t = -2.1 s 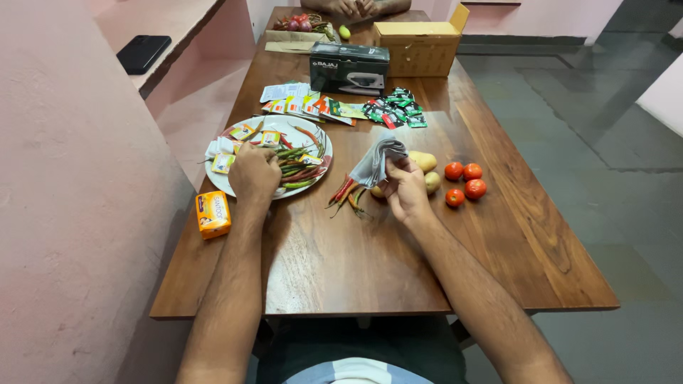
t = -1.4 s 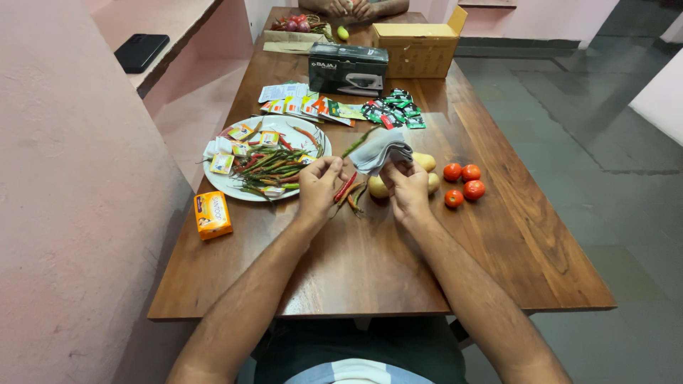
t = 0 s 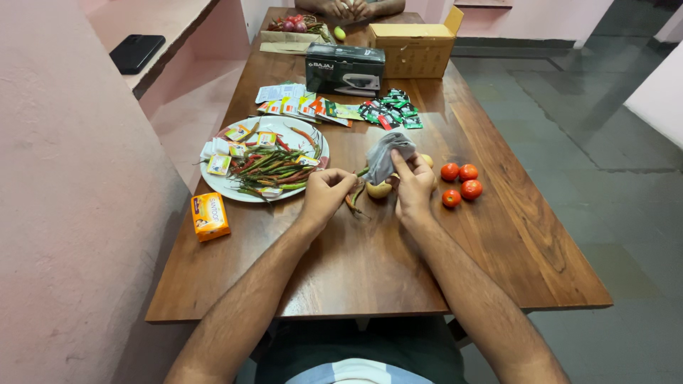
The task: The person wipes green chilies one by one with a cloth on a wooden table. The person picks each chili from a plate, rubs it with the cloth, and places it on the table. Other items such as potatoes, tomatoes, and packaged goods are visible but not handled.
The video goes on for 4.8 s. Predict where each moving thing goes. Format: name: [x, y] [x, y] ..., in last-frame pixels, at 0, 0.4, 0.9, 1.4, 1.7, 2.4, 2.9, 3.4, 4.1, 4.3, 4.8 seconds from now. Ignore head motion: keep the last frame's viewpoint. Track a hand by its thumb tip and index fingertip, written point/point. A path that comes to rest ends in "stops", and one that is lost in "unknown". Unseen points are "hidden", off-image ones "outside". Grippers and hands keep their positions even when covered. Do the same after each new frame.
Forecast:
grey cloth: [387, 154] [384, 157] [387, 159] [383, 162] [383, 159] [364, 167] [364, 169] [358, 187] [358, 191] [357, 188] [366, 171]
long green chili: [365, 171] [363, 175] [363, 173] [358, 167] [352, 160] hidden hidden hidden hidden hidden [324, 141]
left hand: [354, 177]/[356, 183] [353, 174]/[357, 178] [354, 176]/[355, 172] [344, 168]/[346, 169] [333, 159]/[334, 159] [348, 172]/[351, 163] [353, 170]/[352, 165] [353, 171]/[352, 166] [350, 169]/[347, 170] [343, 164]/[342, 165] [298, 142]/[300, 142]
right hand: [396, 153]/[397, 151] [392, 155]/[395, 151] [391, 156]/[395, 152] [386, 163]/[390, 152] [393, 158]/[394, 149] [371, 182]/[365, 157] [372, 174]/[369, 156] [363, 188]/[358, 168] [360, 184]/[357, 171] [360, 184]/[357, 173] [378, 168]/[374, 159]

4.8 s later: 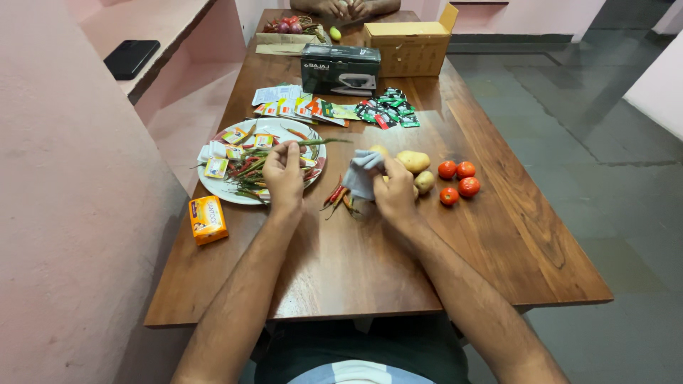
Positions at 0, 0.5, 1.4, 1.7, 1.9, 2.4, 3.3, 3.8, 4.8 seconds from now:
grey cloth: [362, 172] [361, 164] [356, 175] [359, 182] [360, 180] [392, 153] [360, 165] [361, 169] [387, 152]
long green chili: [319, 142] [354, 146] [374, 148] [375, 151] [378, 151] [363, 171] [373, 152] [381, 154] [359, 170]
left hand: [293, 144]/[296, 144] [337, 166]/[336, 160] [347, 179]/[337, 163] [351, 180]/[331, 167] [351, 181]/[333, 168] [348, 180]/[330, 168] [347, 172]/[352, 172] [355, 181]/[357, 179] [344, 180]/[343, 179]
right hand: [373, 168]/[370, 159] [374, 161]/[369, 156] [359, 171]/[357, 166] [359, 173]/[356, 169] [365, 168]/[360, 166] [405, 149]/[400, 151] [361, 172]/[363, 163] [366, 172]/[366, 166] [393, 151]/[395, 146]

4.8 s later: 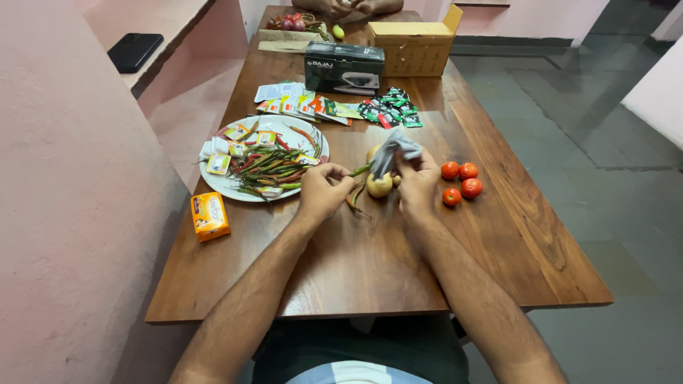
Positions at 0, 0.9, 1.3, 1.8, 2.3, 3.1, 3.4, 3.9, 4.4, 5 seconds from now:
grey cloth: [392, 150] [367, 162] [361, 169] [367, 168] [391, 153] [364, 165] [363, 175] [368, 166] [395, 153] [367, 165]
long green chili: [364, 169] [369, 149] [376, 149] [388, 150] [372, 169] [382, 153] [386, 158] [395, 155] [366, 157] [383, 146]
left hand: [349, 178]/[347, 177] [354, 171]/[360, 176] [358, 175]/[360, 185] [356, 180]/[362, 181] [354, 180]/[359, 184] [356, 174]/[356, 165] [359, 185]/[355, 178] [355, 185]/[357, 171] [348, 169]/[347, 164] [354, 177]/[356, 171]
right hand: [399, 150]/[400, 145] [371, 168]/[376, 155] [366, 176]/[366, 164] [374, 168]/[372, 162] [403, 152]/[403, 147] [372, 171]/[368, 165] [367, 176]/[367, 169] [374, 164]/[373, 164] [411, 148]/[407, 148] [372, 167]/[369, 164]

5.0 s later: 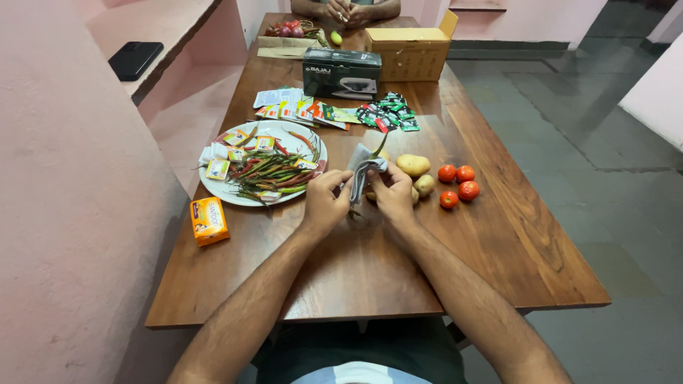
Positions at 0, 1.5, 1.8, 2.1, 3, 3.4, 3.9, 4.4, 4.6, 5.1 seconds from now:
grey cloth: [364, 169] [385, 154] [362, 160] [363, 162] [362, 171] [373, 166] [388, 153] [361, 170] [362, 175] [370, 169]
long green chili: [379, 149] [345, 145] [348, 147] [359, 153] [389, 157] [374, 155] [353, 151] [382, 157] [389, 162] [398, 162]
left hand: [351, 181]/[353, 175] [337, 166]/[335, 160] [337, 165]/[333, 158] [347, 171]/[342, 165] [350, 186]/[349, 177] [354, 185]/[353, 179] [337, 169]/[334, 165] [354, 179]/[354, 171] [355, 183]/[353, 175] [354, 185]/[355, 181]
right hand: [369, 170]/[366, 168] [401, 152]/[395, 150] [382, 161]/[373, 158] [371, 169]/[366, 163] [365, 171]/[364, 167] [379, 164]/[378, 160] [404, 150]/[400, 152] [365, 176]/[362, 173] [364, 177]/[366, 177] [375, 168]/[374, 167]

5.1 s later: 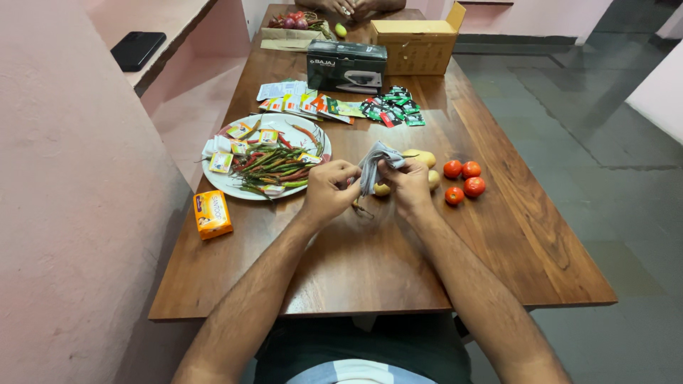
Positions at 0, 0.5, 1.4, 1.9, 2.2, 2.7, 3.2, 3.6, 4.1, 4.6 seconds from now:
grey cloth: [377, 164] [386, 157] [371, 161] [367, 166] [366, 161] [361, 168] [367, 166] [398, 146] [376, 166] [372, 153]
long green chili: [407, 157] [368, 179] [361, 141] [375, 159] [382, 150] [376, 146] [392, 146] [372, 161] [365, 149] [369, 140]
left hand: [361, 179]/[362, 175] [362, 177]/[361, 176] [339, 156]/[341, 154] [351, 161]/[355, 167] [354, 165]/[358, 173] [358, 177]/[359, 180] [359, 175]/[363, 175] [355, 169]/[358, 172] [356, 168]/[356, 163] [353, 160]/[354, 153]
right hand: [382, 163]/[381, 162] [394, 154]/[393, 156] [375, 171]/[379, 154] [369, 176]/[373, 158] [371, 172]/[370, 161] [366, 177]/[364, 165] [373, 166]/[371, 161] [407, 144]/[407, 146] [384, 169]/[384, 163] [380, 160]/[379, 153]

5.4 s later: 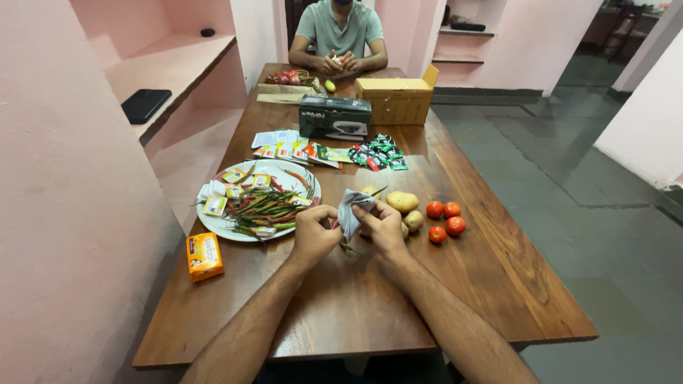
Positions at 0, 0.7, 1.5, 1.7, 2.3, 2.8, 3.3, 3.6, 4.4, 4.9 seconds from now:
grey cloth: [353, 210] [366, 204] [352, 208] [350, 211] [350, 211] [350, 217] [376, 194] [372, 191] [349, 215] [363, 204]
long green chili: [375, 194] [353, 218] [374, 192] [372, 190] [372, 194] [372, 194] [355, 209] [336, 186] [372, 197] [351, 218]
left hand: [344, 224]/[342, 218] [348, 223]/[342, 223] [342, 213]/[343, 213] [345, 216]/[347, 218] [343, 222]/[344, 217] [343, 224]/[344, 215] [342, 218]/[340, 217] [324, 200]/[329, 199] [343, 221]/[344, 221] [344, 221]/[344, 219]
right hand: [356, 207]/[354, 204] [374, 199]/[371, 198] [361, 207]/[355, 206] [355, 211]/[353, 206] [353, 214]/[353, 207] [352, 215]/[351, 210] [387, 193]/[387, 192] [386, 193]/[385, 193] [354, 217]/[351, 206] [372, 201]/[372, 198]

